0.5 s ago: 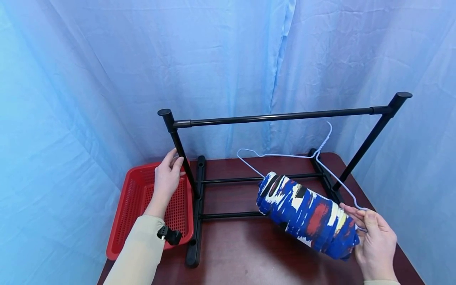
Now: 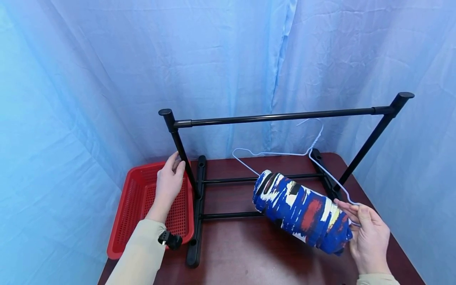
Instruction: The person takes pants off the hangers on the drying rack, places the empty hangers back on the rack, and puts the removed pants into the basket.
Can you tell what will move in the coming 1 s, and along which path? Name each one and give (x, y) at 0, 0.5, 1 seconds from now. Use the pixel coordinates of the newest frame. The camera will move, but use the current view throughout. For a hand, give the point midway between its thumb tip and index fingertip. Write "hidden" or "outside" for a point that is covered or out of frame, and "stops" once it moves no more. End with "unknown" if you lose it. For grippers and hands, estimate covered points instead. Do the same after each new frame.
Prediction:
left hand: (183, 156) (192, 173) (218, 181)

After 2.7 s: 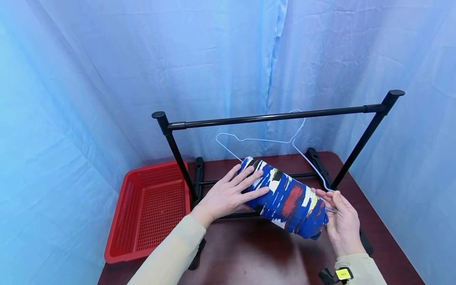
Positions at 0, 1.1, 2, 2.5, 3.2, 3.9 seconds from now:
blue patterned pants: (284, 197) (283, 198) (277, 201) (275, 201) (271, 198) (269, 190)
light blue wire hanger: (283, 154) (278, 157) (269, 161) (265, 162) stops
left hand: (261, 200) (258, 190) (257, 186) (254, 182) (249, 178) (246, 171)
right hand: (331, 190) (325, 193) (318, 194) (313, 191) (311, 192) (309, 192)

